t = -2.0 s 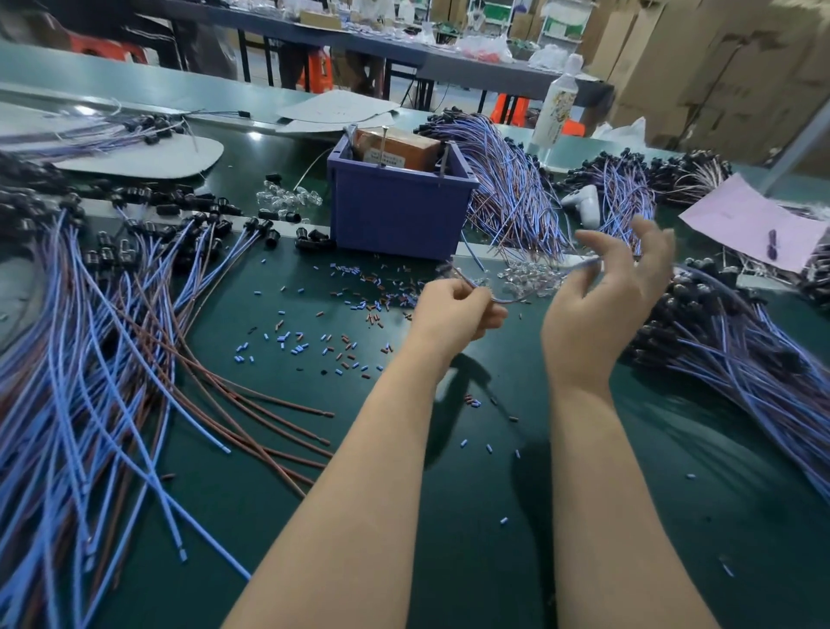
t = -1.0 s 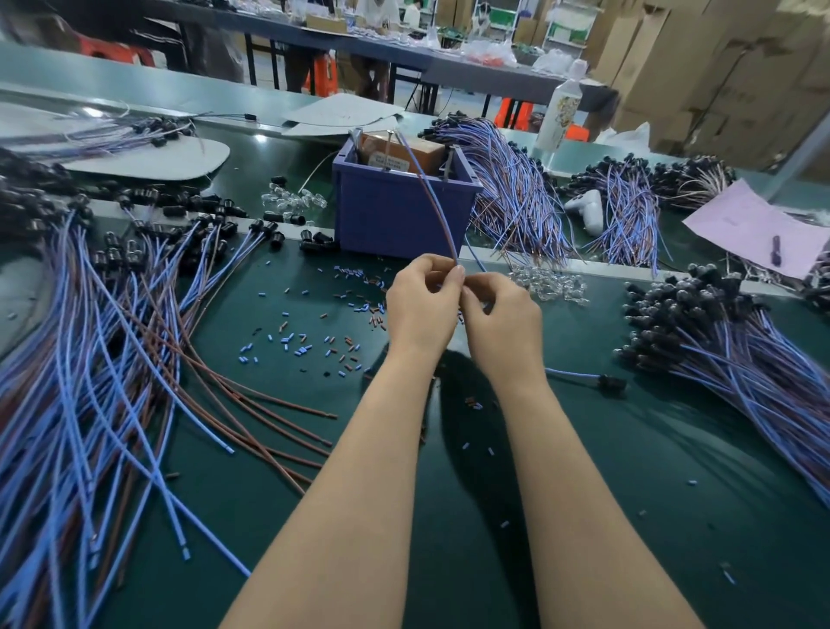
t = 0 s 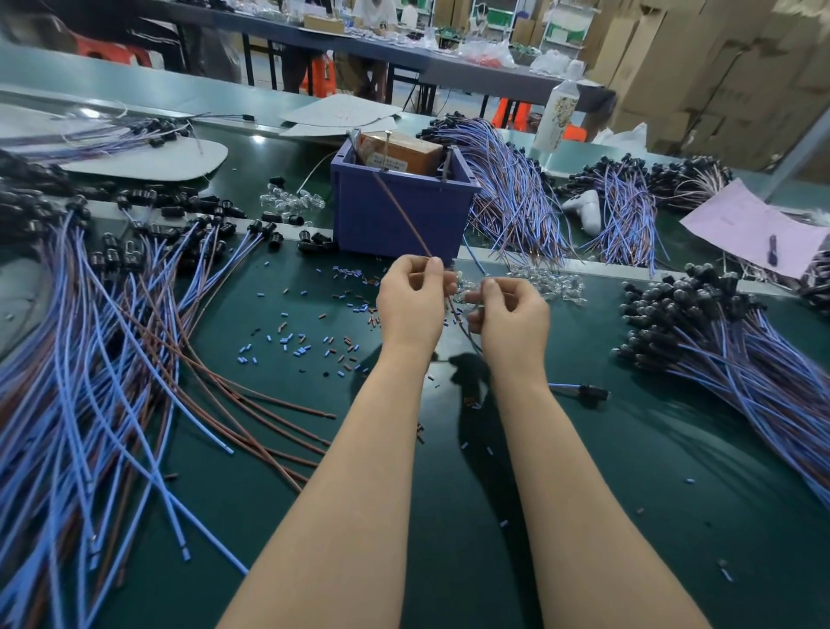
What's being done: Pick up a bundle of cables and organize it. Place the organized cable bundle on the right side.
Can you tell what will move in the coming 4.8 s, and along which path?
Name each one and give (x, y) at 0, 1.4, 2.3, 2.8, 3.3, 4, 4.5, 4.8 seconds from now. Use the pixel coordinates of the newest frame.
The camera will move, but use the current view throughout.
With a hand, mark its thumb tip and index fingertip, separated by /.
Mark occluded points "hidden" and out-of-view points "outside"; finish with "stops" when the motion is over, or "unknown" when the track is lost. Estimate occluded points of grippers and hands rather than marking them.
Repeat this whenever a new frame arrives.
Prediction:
blue and brown cable with black lamp socket: (475, 345) (458, 356) (467, 348) (472, 350) (474, 350) (469, 348) (472, 338) (529, 314)
left hand: (433, 259)/(442, 270) (423, 263)/(433, 271) (426, 263)/(437, 272) (427, 264)/(438, 273) (427, 262)/(439, 270) (428, 263)/(440, 271) (448, 256)/(459, 265) (576, 188)/(587, 198)
right hand: (489, 282)/(482, 286) (464, 295)/(463, 269) (483, 286)/(483, 258) (490, 287)/(486, 254) (491, 289)/(487, 262) (484, 291)/(478, 261) (472, 290)/(464, 291) (522, 268)/(512, 285)

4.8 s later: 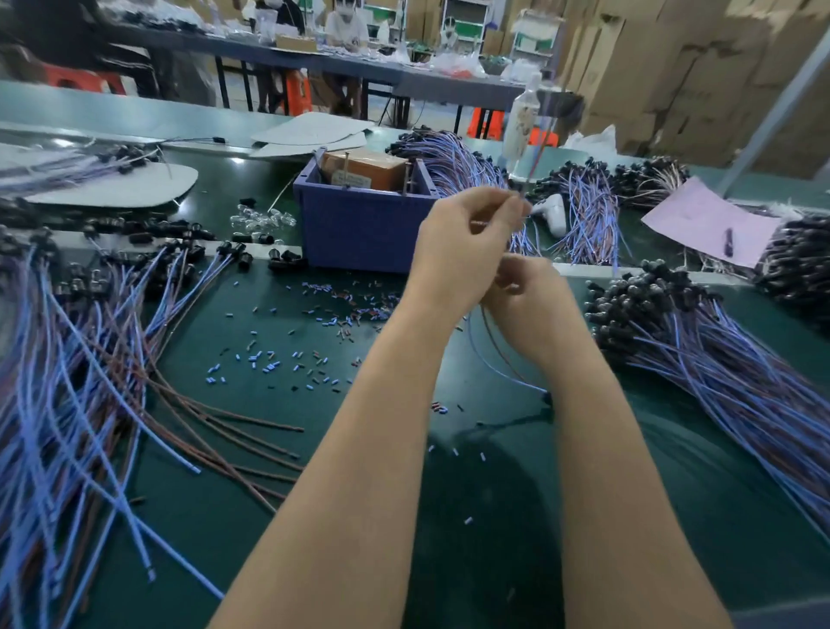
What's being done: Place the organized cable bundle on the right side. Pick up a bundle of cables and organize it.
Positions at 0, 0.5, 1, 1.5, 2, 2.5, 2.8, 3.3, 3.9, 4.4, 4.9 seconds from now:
blue and brown cable with black lamp socket: (482, 318) (793, 311) (767, 377) hidden hidden hidden hidden hidden hidden hidden hidden
blue and brown cable with black lamp socket: hidden hidden hidden hidden hidden hidden (338, 230) (374, 271) (352, 297) (451, 286) (481, 272)
left hand: (514, 198)/(526, 207) (718, 246)/(696, 312) (711, 338)/(718, 344) (611, 264)/(633, 265) (231, 195)/(229, 173) (209, 209)/(205, 186) (312, 244)/(320, 241) (370, 292)/(342, 283) (332, 252)/(353, 255) (442, 267)/(450, 277) (436, 287)/(452, 310)
right hand: (475, 275)/(466, 292) (786, 293)/(766, 299) (811, 392)/(769, 385) (648, 326)/(642, 314) unknown

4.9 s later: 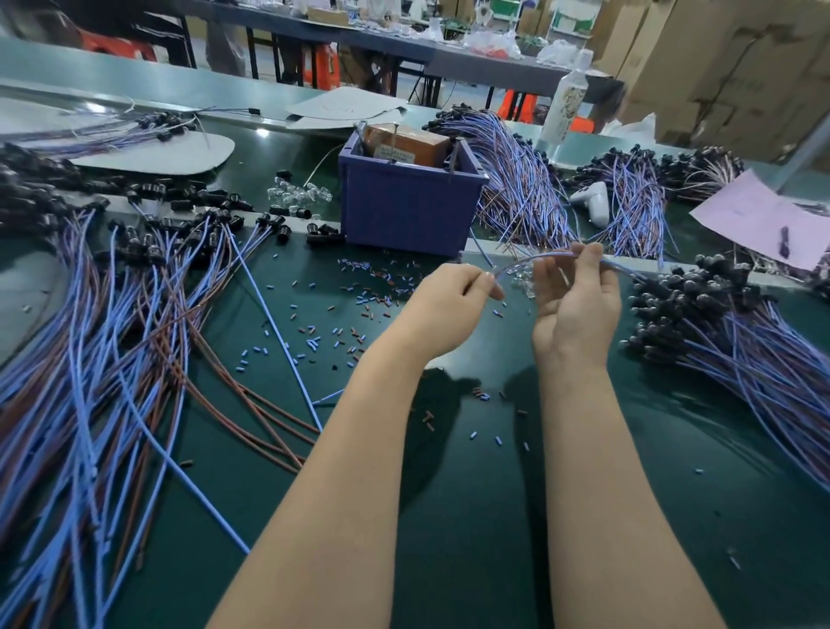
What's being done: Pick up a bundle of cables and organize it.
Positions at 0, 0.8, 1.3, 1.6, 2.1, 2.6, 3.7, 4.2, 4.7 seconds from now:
blue and brown cable with black lamp socket: (534, 257) (562, 252) (580, 265) (579, 266) (581, 284) (486, 293) (450, 323) (445, 323) (443, 323)
left hand: (486, 269)/(501, 295) (434, 268)/(446, 277) (428, 262)/(438, 273) (428, 261)/(441, 274) (408, 266)/(395, 232) (434, 245)/(451, 249) (411, 247)/(422, 253) (417, 255)/(431, 255) (424, 256)/(435, 254)
right hand: (587, 241)/(572, 247) (547, 244)/(534, 251) (569, 252)/(554, 259) (569, 254)/(554, 262) (554, 259)/(546, 263) (459, 257)/(448, 286) (474, 272)/(468, 257) (457, 281)/(441, 264) (453, 283)/(435, 262)

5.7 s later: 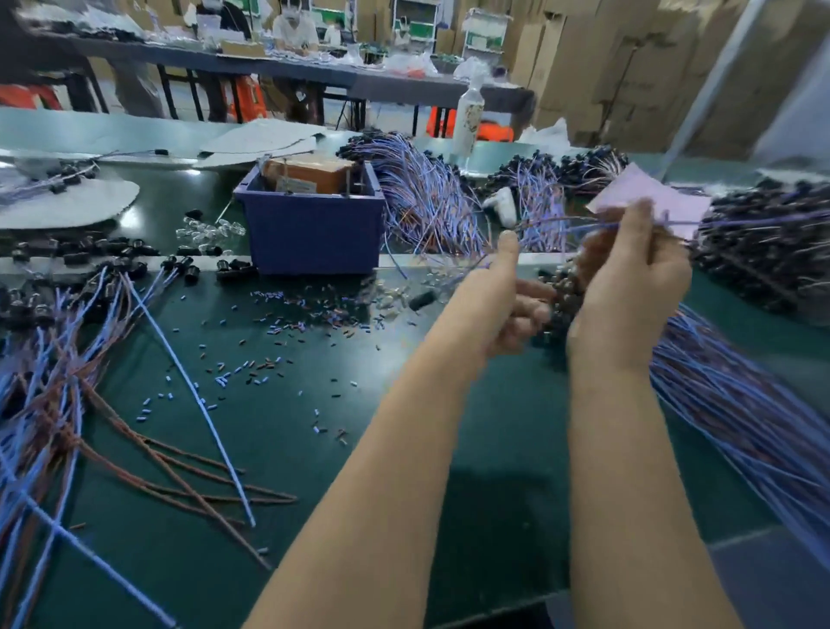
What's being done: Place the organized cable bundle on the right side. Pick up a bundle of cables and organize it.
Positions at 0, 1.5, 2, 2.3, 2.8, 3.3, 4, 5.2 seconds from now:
blue and brown cable with black lamp socket: hidden (180, 374) (180, 374) (234, 338) (307, 288) (352, 326) (431, 270) (481, 253)
left hand: (510, 234)/(549, 292) (249, 195)/(256, 177) (185, 217)/(190, 198) (201, 216)/(205, 195) (275, 288)/(267, 305) (362, 252)/(377, 250) (374, 288)/(380, 307) (375, 297)/(379, 305)

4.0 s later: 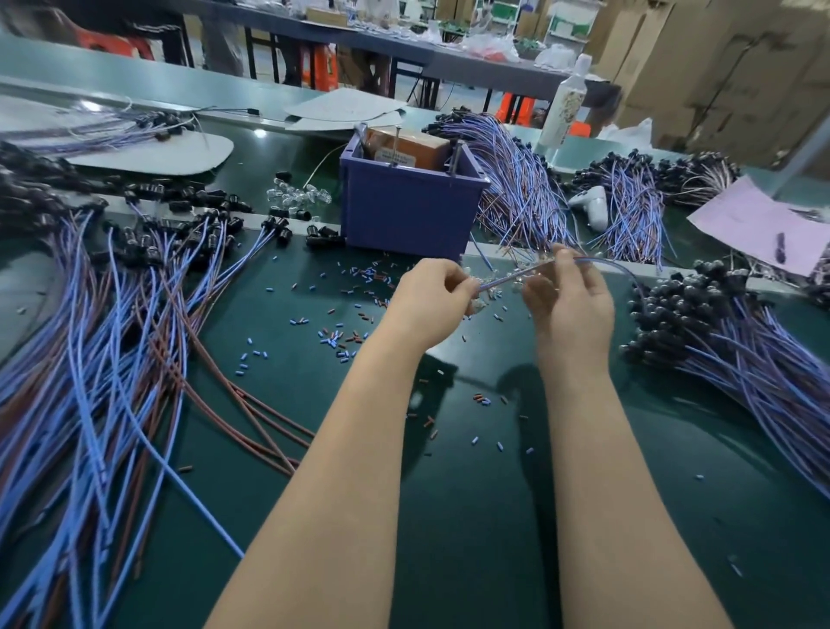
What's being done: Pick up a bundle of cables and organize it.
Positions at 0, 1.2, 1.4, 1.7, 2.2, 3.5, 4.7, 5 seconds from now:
blue and brown cable with black lamp socket: (538, 265) (600, 254) (614, 258) (605, 304) (521, 303) (446, 317) (442, 328) (445, 330)
left hand: (471, 276)/(477, 296) (470, 285)/(474, 293) (463, 285)/(466, 299) (457, 286)/(462, 277) (418, 245)/(431, 251) (407, 246)/(425, 255) (427, 255)/(444, 264) (427, 254)/(443, 263)
right hand: (556, 253)/(552, 253) (519, 264)/(509, 271) (538, 266)/(530, 271) (519, 266)/(519, 266) (442, 272)/(428, 298) (483, 277)/(483, 257) (454, 295)/(437, 276) (470, 291)/(461, 277)

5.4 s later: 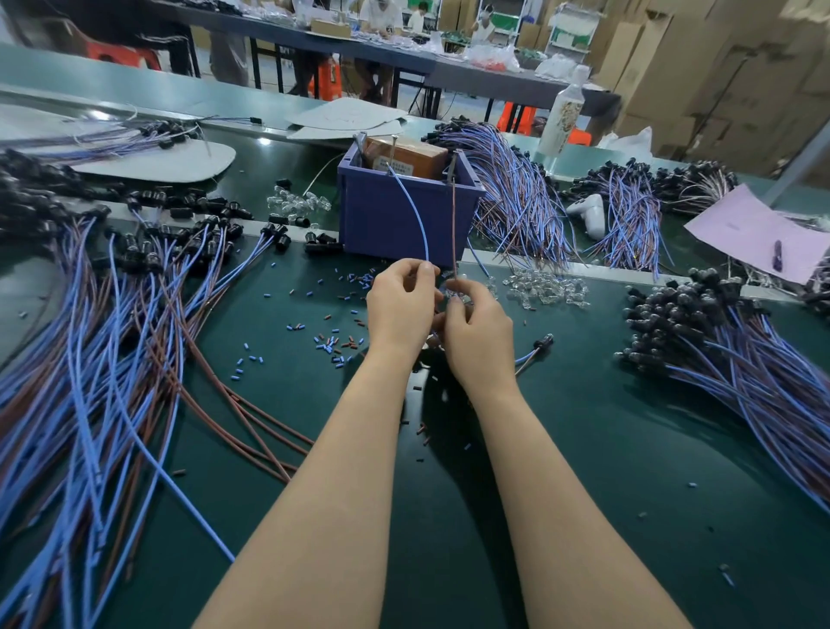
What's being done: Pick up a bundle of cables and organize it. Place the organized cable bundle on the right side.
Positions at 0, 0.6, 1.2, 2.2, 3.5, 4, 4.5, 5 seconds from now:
blue and brown cable with black lamp socket: (438, 337) (437, 337) (459, 309) (809, 402) hidden hidden hidden hidden
blue and brown cable with black lamp socket: hidden hidden hidden hidden hidden (419, 282) (456, 294) (542, 262)
left hand: (421, 260)/(436, 270) (423, 263)/(438, 271) (457, 238)/(474, 252) (782, 375)/(793, 388) (297, 169)/(316, 167) (392, 261)/(372, 265) (457, 254)/(469, 261) (471, 282)/(481, 301)
right hand: (454, 299)/(443, 281) (456, 296)/(443, 275) (452, 275)/(435, 289) outside/(826, 422) unknown

